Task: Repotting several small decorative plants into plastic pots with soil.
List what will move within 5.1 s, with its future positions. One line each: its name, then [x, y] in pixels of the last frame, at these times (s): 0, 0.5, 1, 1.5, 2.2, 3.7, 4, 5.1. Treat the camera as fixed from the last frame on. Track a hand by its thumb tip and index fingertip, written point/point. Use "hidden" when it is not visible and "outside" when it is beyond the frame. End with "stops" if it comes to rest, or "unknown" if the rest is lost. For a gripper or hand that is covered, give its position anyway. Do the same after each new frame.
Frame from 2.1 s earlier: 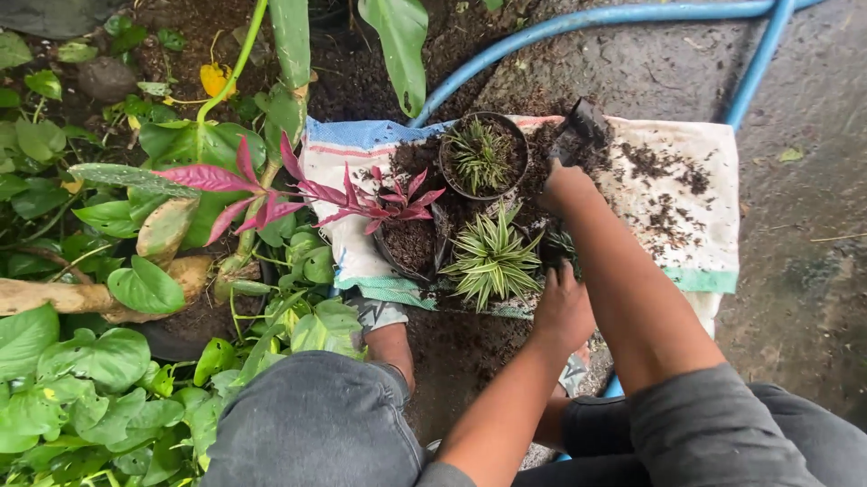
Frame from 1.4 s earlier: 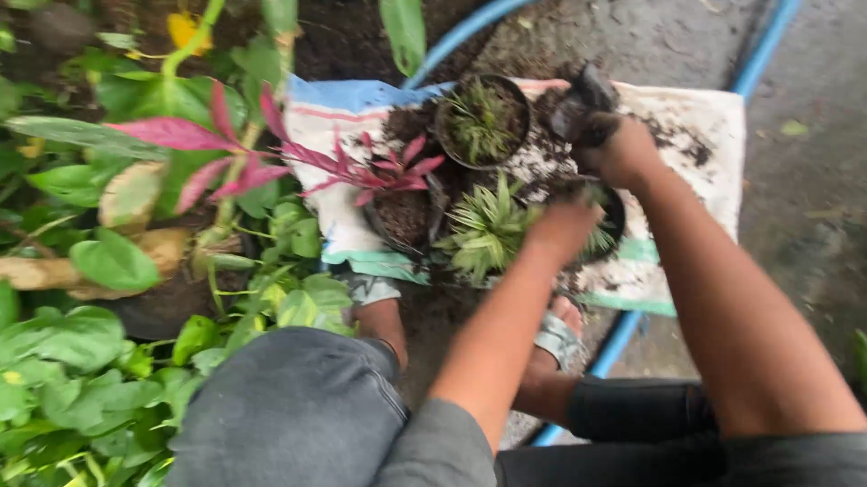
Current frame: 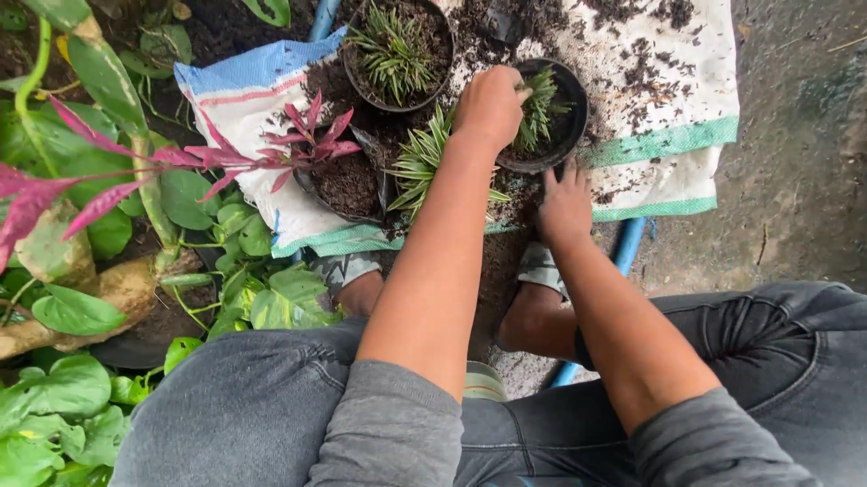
dark green spiky plant in black pot: [540, 111] [539, 115] [546, 123] [552, 134] [523, 136] [532, 141] [531, 136] [536, 128]
left hand: [520, 93]/[519, 105] [521, 105]/[528, 91] [494, 125]/[497, 108] [559, 174]/[572, 131] [557, 162]/[552, 153] [509, 151]/[502, 131] [508, 138]/[500, 122] [520, 134]/[517, 118]
right hand: [552, 197]/[554, 169] [597, 140]/[600, 126] [590, 140]/[587, 140] [526, 75]/[516, 30] [487, 76]/[482, 70] [528, 174]/[578, 115] [553, 167]/[559, 152] [592, 107]/[596, 84]

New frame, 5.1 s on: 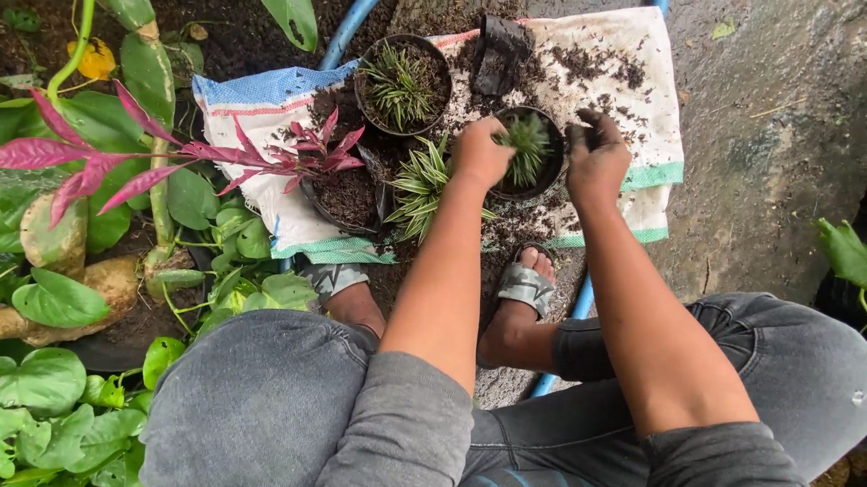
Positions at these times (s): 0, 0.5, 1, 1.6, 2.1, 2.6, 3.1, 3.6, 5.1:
dark green spiky plant in black pot: [524, 149] [518, 152] [525, 148] [524, 147] [526, 156] [546, 155] [546, 155] [546, 155] [522, 170]
left hand: [510, 154]/[508, 140] [466, 136]/[494, 105] [515, 186]/[531, 151] [534, 215]/[545, 161] [515, 195]/[531, 158] [488, 202]/[490, 142] [448, 141]/[450, 125] [471, 126]/[476, 112] [514, 191]/[520, 180]
right hand: [575, 132]/[578, 113] [501, 231]/[535, 203] [499, 223]/[503, 205] [582, 131]/[588, 110] [590, 123]/[591, 122] [491, 249]/[518, 203] [448, 247]/[452, 236] [470, 239]/[495, 213] [558, 147]/[556, 133]

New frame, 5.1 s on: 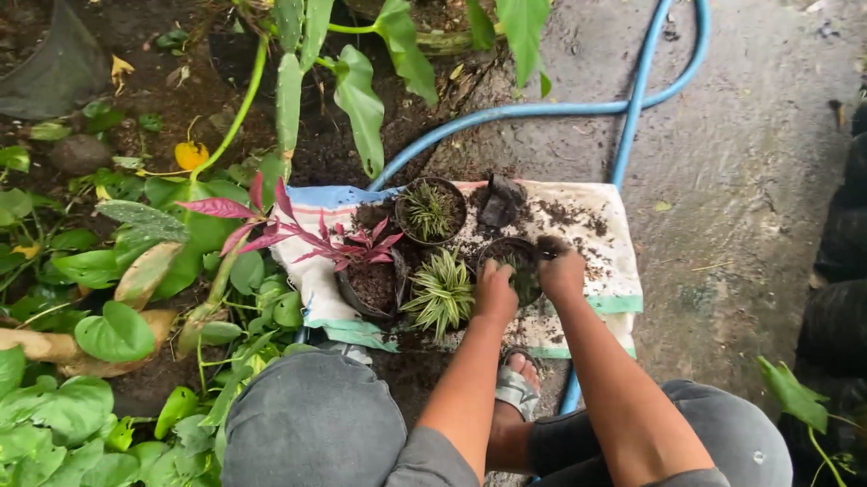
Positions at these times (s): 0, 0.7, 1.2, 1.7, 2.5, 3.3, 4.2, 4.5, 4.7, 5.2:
variegated spider plant: [442, 291] [464, 290] [462, 286] [455, 277] [446, 276] [426, 216] [467, 227] [484, 229] stops
dark green spiky plant in black pot: [513, 268] [531, 266] [530, 260] [529, 245] stops
round black plastic pot: hidden hidden [480, 293] [480, 293] [463, 304] [485, 293] [454, 291] [463, 286] [456, 283] [443, 290]
left hand: [506, 285]/[511, 277] [466, 325]/[455, 263] [440, 297]/[443, 275] [431, 288]/[435, 263] [425, 276]/[433, 264] [401, 214]/[414, 198] [439, 242]/[437, 208] [430, 297]/[411, 309] [420, 304]/[419, 309] [423, 310]/[420, 309]
right hand: [541, 254]/[539, 245] [516, 273]/[529, 266] [523, 291]/[510, 296] [520, 306]/[526, 302] [455, 313]/[457, 296] [494, 285]/[490, 270] [443, 308]/[444, 289] [429, 296]/[438, 276] [430, 309]/[433, 279] [435, 305]/[431, 292]

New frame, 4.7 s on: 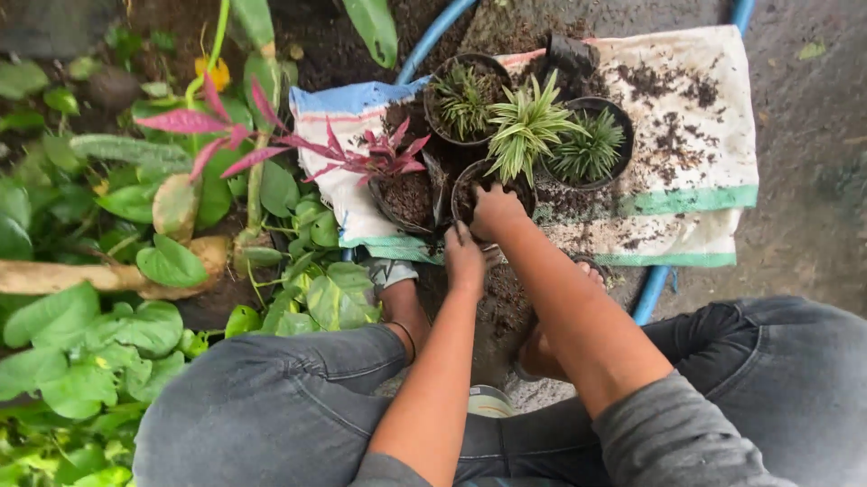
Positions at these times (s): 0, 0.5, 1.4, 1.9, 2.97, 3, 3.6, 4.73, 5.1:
left hand: [459, 221]/[462, 225] [463, 228]/[462, 226] [468, 235]/[461, 230] [467, 235]/[462, 229] [475, 230]/[471, 225] [475, 229]/[471, 223] [470, 226]/[467, 219] [462, 229]/[466, 231] [472, 229]/[475, 229]
right hand: [475, 224]/[479, 190] [479, 221]/[477, 205] [571, 212]/[575, 197] [566, 195]/[565, 182] [483, 227]/[491, 199] [482, 227]/[490, 198] [481, 225]/[488, 208] [528, 210]/[510, 192] [491, 223]/[494, 205]

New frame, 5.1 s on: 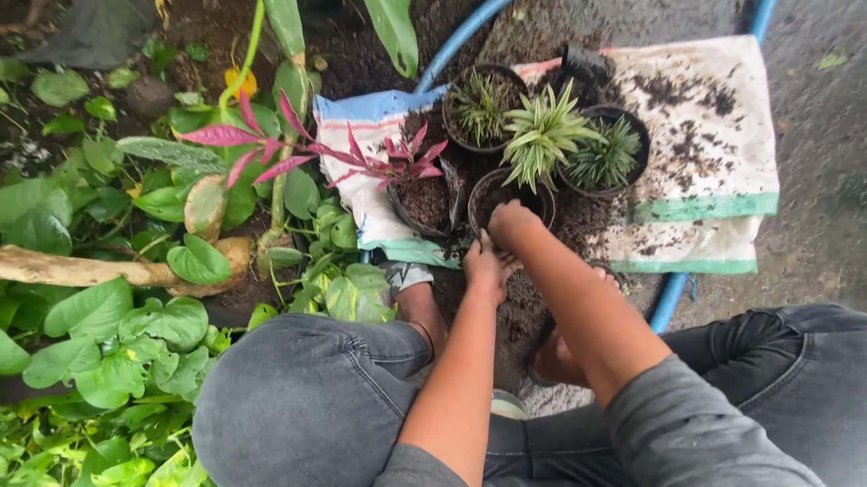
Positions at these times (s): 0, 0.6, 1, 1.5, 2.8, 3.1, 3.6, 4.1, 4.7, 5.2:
variegated spider plant: [546, 133] [546, 133] [546, 133] [546, 133] [563, 118] [552, 107] [503, 132] [498, 182] [510, 212] [490, 206]
left hand: [482, 233]/[485, 234] [483, 229]/[481, 230] [484, 229]/[483, 229] [487, 228]/[487, 227] [546, 157]/[557, 99] [528, 111]/[526, 115] [473, 131]/[478, 127] [484, 185]/[476, 162] [556, 206]/[523, 178] [481, 213]/[491, 174]
right hand: [501, 228]/[504, 211] [508, 215]/[511, 206] [521, 217]/[525, 206] [493, 229]/[502, 226] [577, 217]/[580, 203] [580, 219]/[580, 213] [575, 206]/[583, 193] [570, 208]/[576, 199] [567, 212]/[575, 208] [536, 224]/[577, 198]

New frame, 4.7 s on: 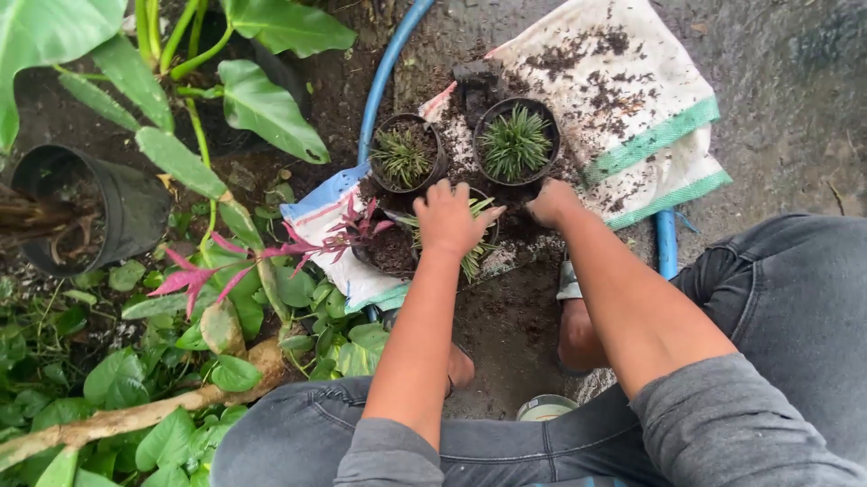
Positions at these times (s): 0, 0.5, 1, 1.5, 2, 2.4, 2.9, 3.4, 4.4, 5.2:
variegated spider plant: [461, 230] [458, 229] [456, 221] [480, 194] [471, 195] [475, 207] [483, 213] [501, 218] [482, 208] [482, 191]
left hand: [496, 208]/[463, 195] [453, 237]/[448, 200] [437, 221]/[445, 221] [453, 198]/[457, 193] [450, 204]/[447, 181] [469, 241]/[453, 195] [459, 230]/[461, 228] [480, 230]/[481, 226] [448, 222]/[458, 195] [464, 202]/[451, 193]
right hand: [531, 202]/[542, 195] [500, 227]/[529, 188] [542, 216]/[540, 195] [468, 245]/[474, 197] [548, 228]/[553, 185] [533, 219]/[516, 195] [552, 211]/[547, 183] [464, 205]/[450, 181] [560, 234]/[548, 209] [507, 241]/[515, 230]

